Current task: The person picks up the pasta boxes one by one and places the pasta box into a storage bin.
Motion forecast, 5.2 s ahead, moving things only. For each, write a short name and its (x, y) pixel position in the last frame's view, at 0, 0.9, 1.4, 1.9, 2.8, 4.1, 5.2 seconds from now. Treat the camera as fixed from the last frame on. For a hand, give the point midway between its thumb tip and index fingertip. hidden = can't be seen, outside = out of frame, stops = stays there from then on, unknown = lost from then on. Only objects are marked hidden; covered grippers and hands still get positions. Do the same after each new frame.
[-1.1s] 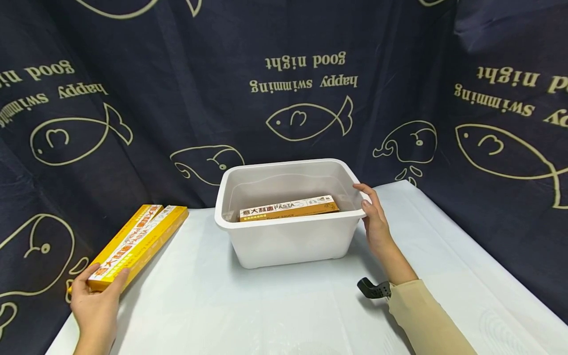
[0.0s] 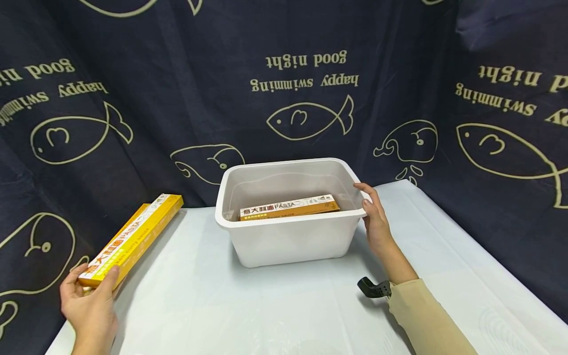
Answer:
yellow and white pasta box: (135, 238) (144, 228) (144, 216) (153, 206) (197, 194) (240, 198) (259, 204)
left hand: (99, 267) (104, 257) (99, 248) (101, 236) (137, 213) (178, 200) (203, 189)

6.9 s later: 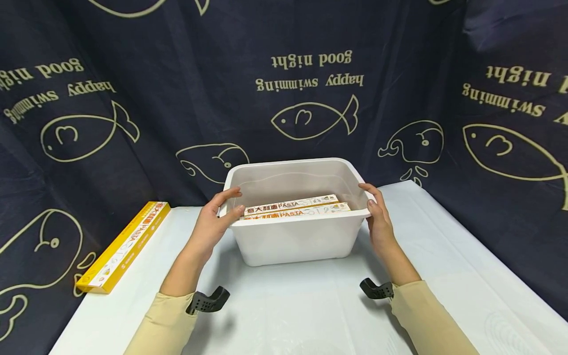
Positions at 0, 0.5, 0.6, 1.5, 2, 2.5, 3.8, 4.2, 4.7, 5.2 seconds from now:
left hand: (242, 199) (241, 200) (240, 200) (236, 205) (219, 206) (188, 213) (136, 231) (124, 236) (111, 246) (103, 253)

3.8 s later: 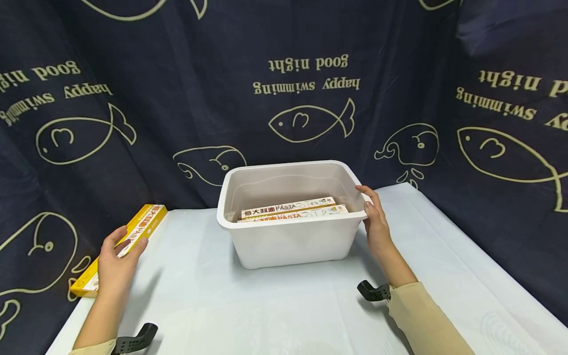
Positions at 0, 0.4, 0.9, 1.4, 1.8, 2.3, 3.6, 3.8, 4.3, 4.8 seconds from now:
yellow and white pasta box: (125, 244) (125, 244) (125, 244) (125, 244) (125, 244) (123, 248) (121, 240) (121, 240) (119, 239) (119, 231)
left hand: (133, 233) (120, 239) (107, 249) (98, 257) (93, 264) (92, 278) (85, 255) (85, 255) (85, 253) (84, 248)

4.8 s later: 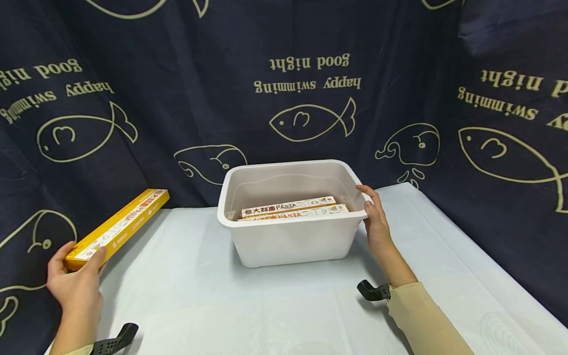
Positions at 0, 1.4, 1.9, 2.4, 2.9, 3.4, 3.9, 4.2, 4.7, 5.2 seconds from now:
yellow and white pasta box: (120, 229) (133, 201) (138, 196) (155, 193) (173, 197) (186, 202) (193, 202) (197, 199) (207, 196) (219, 193)
left hand: (86, 246) (95, 226) (97, 223) (108, 221) (121, 222) (133, 222) (140, 220) (142, 214) (151, 205) (163, 195)

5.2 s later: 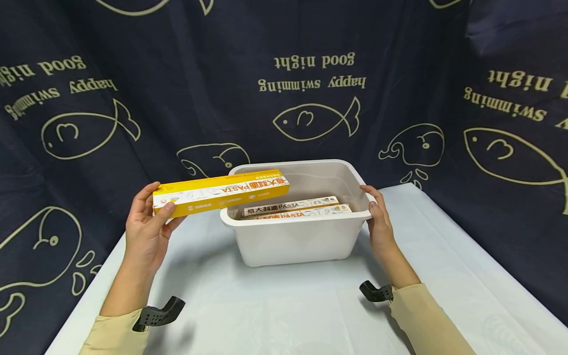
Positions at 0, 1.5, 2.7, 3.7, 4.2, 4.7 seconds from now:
yellow and white pasta box: (222, 192) (245, 194) (267, 196) (285, 194) (293, 202) (293, 202)
left hand: (167, 193) (201, 185) (222, 185) (236, 183) (237, 185) unknown

